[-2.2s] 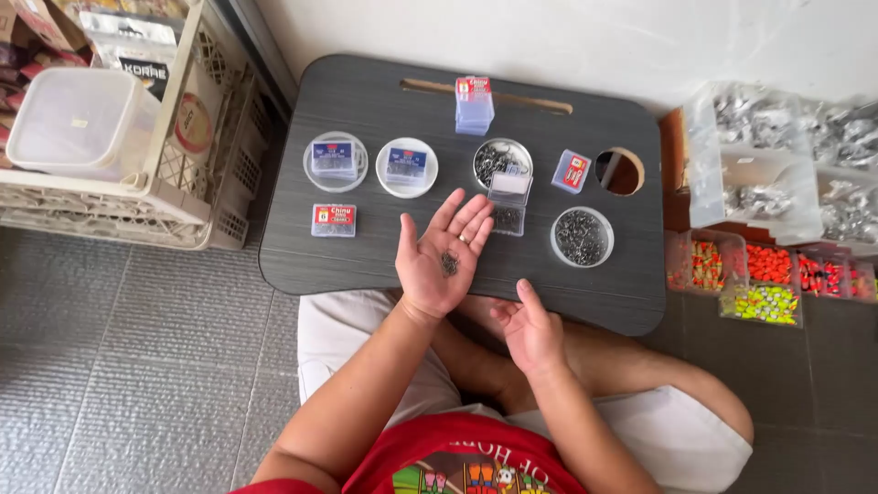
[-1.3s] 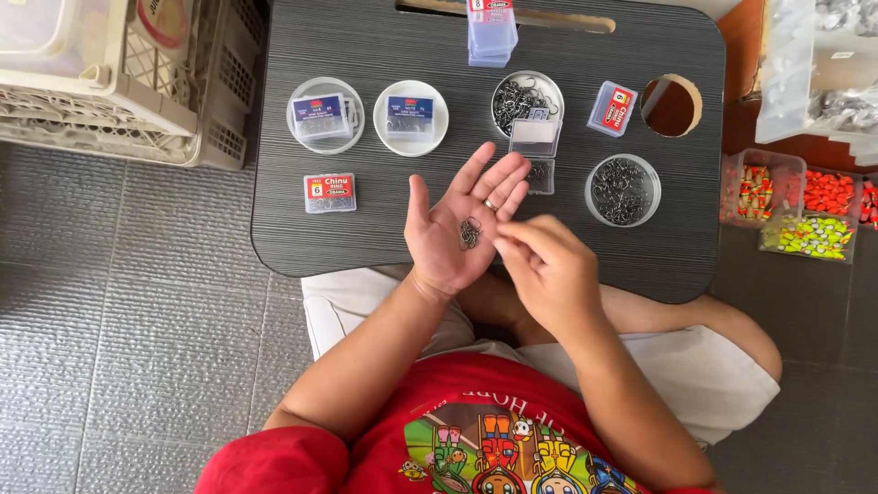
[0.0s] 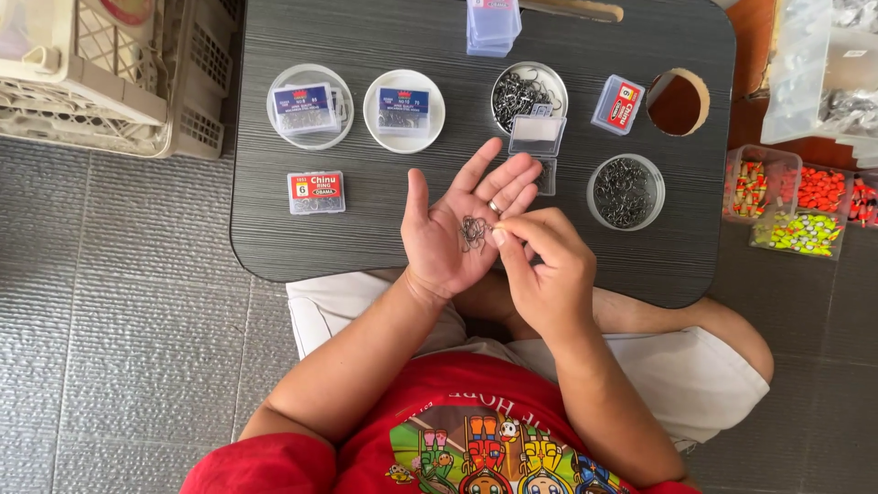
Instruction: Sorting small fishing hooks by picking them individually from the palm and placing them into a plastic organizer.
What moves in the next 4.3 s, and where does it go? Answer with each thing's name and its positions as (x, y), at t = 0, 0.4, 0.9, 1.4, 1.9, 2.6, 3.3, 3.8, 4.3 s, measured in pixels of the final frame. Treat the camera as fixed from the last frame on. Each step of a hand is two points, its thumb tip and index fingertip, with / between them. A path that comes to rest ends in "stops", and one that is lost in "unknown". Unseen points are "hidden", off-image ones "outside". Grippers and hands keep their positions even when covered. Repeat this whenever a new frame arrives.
right hand: (501, 228)/(494, 226) (502, 230)/(495, 225) (513, 225)/(506, 222) (500, 224)/(497, 216) (498, 224)/(500, 218) (498, 229)/(499, 225) (489, 230)/(494, 224) (488, 220)/(504, 216) (507, 210)/(503, 201)

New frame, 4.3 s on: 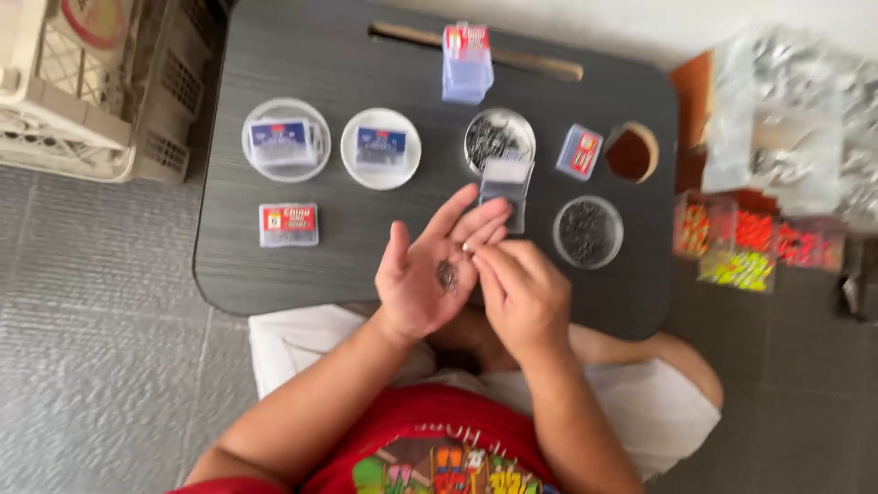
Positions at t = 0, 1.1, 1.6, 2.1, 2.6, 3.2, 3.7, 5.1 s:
small dark fishing hook: hidden (465, 249) (507, 237) (512, 218) hidden hidden hidden hidden
right hand: (477, 257)/(473, 248) (471, 256)/(468, 246) (517, 245)/(511, 239) (514, 222)/(519, 224) (511, 239)/(510, 247) (512, 246)/(508, 241) (506, 257)/(504, 254) (461, 284)/(468, 279)

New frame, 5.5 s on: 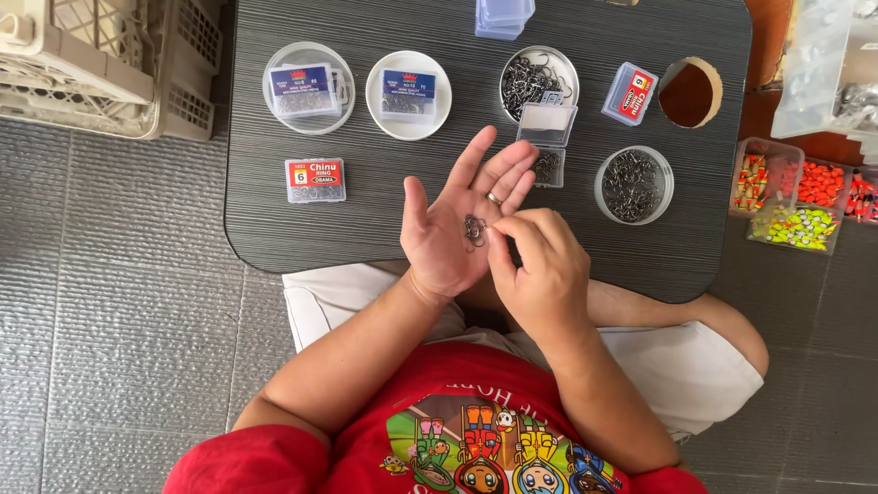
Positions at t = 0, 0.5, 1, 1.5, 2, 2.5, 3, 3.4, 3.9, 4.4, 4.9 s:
small dark fishing hook: (487, 226) (492, 222) (572, 178) hidden hidden hidden hidden hidden hidden hidden hidden
left hand: (397, 184)/(490, 129) (395, 182)/(493, 129) (398, 181)/(492, 130) (405, 179)/(497, 130) (401, 181)/(490, 128) (407, 173)/(494, 125) (407, 170)/(499, 128) (407, 172)/(499, 129) (421, 175)/(514, 133) (429, 170)/(520, 133) (409, 173)/(508, 129)
right hand: (492, 229)/(495, 227) (501, 223)/(499, 220) (578, 178)/(577, 177) (484, 220)/(485, 210) (502, 231)/(500, 228) (555, 199)/(546, 197) (526, 214)/(522, 214) (586, 185)/(579, 180) (507, 216)/(506, 201) (502, 219)/(498, 215) (566, 206)/(558, 198)

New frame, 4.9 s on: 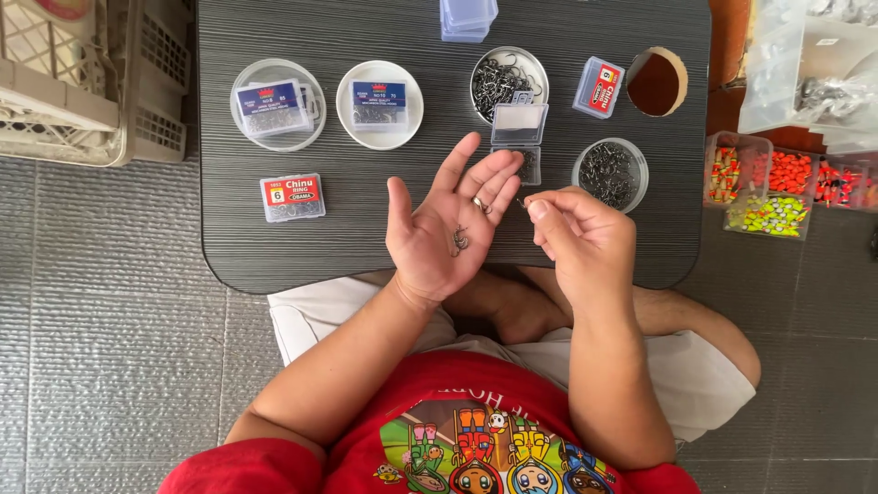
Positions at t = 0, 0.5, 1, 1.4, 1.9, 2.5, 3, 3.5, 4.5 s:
left hand: (380, 181)/(475, 132) (382, 180)/(478, 136) (379, 186)/(470, 136) (369, 188)/(461, 133) (386, 182)/(466, 137) (390, 182)/(470, 140) (406, 188)/(481, 147) (399, 178)/(479, 141) (409, 197)/(473, 147)
right hand: (537, 205)/(528, 198) (514, 208)/(508, 201) (535, 187)/(542, 172) (473, 215)/(467, 209) (500, 218)/(502, 202) (495, 219)/(486, 207) (495, 218)/(485, 201) (533, 203)/(528, 196) (492, 222)/(480, 215)

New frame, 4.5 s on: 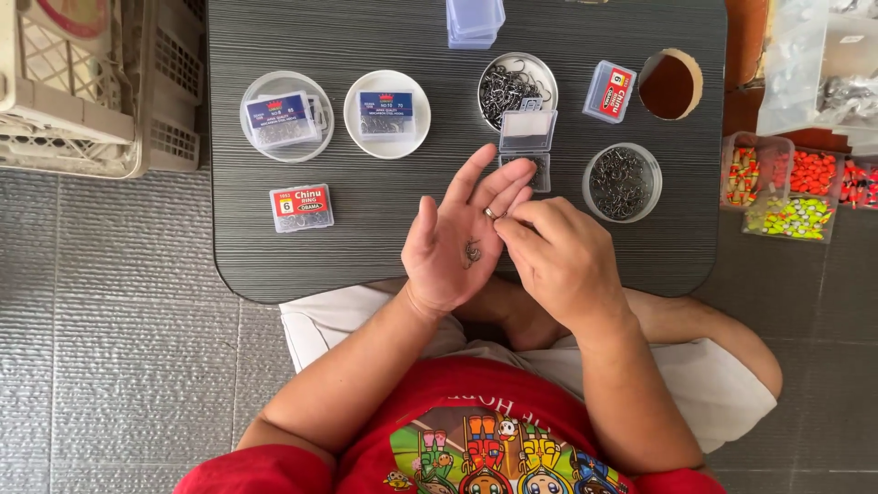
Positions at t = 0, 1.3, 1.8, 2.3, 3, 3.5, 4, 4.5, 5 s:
bunch of small dark fishing hooks: (472, 251) (471, 249) (466, 253) (466, 251) (469, 249) (459, 249) (466, 252) (466, 250) (452, 246)
left hand: (425, 201)/(491, 149) (410, 190)/(492, 147) (400, 190)/(484, 148) (395, 194)/(474, 146) (406, 188)/(489, 150) (387, 196)/(466, 148) (403, 188)/(485, 151) (407, 184)/(490, 152) (379, 192)/(455, 148)
right hand: (510, 225)/(498, 219) (487, 242)/(480, 224) (502, 224)/(498, 219) (544, 188)/(548, 169) (483, 232)/(481, 224) (558, 199)/(556, 193) (479, 240)/(472, 230) (477, 236)/(477, 227) (551, 188)/(550, 180)

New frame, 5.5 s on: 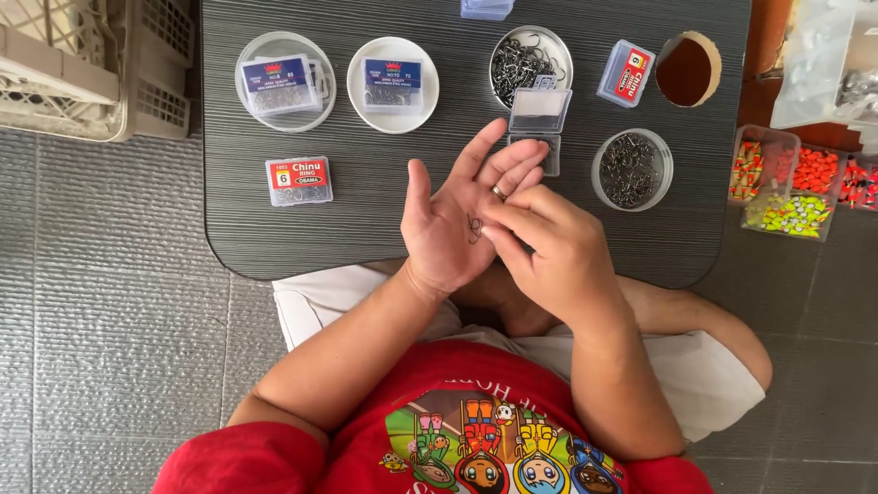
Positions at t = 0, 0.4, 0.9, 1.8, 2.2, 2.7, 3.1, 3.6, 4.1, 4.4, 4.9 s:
bunch of small dark fishing hooks: (475, 228) (467, 226) (464, 228) (466, 229) (467, 221) (467, 212) (466, 214) hidden hidden hidden hidden
left hand: (413, 160)/(500, 125) (408, 162)/(495, 123) (398, 167)/(487, 121) (400, 169)/(491, 122) (394, 169)/(483, 123) (398, 164)/(489, 123) (395, 173)/(485, 129) (402, 181)/(492, 125) (395, 178)/(481, 125) (402, 180)/(487, 126) (459, 197)/(523, 133)
right hand: (490, 227)/(486, 209) (481, 236)/(480, 225) (517, 213)/(518, 205) (474, 238)/(474, 227) (517, 220)/(512, 216) (502, 222)/(501, 211) (570, 172)/(566, 167) (467, 230)/(476, 217) (561, 187)/(559, 177) (559, 164)/(556, 152) (636, 187)/(662, 155)

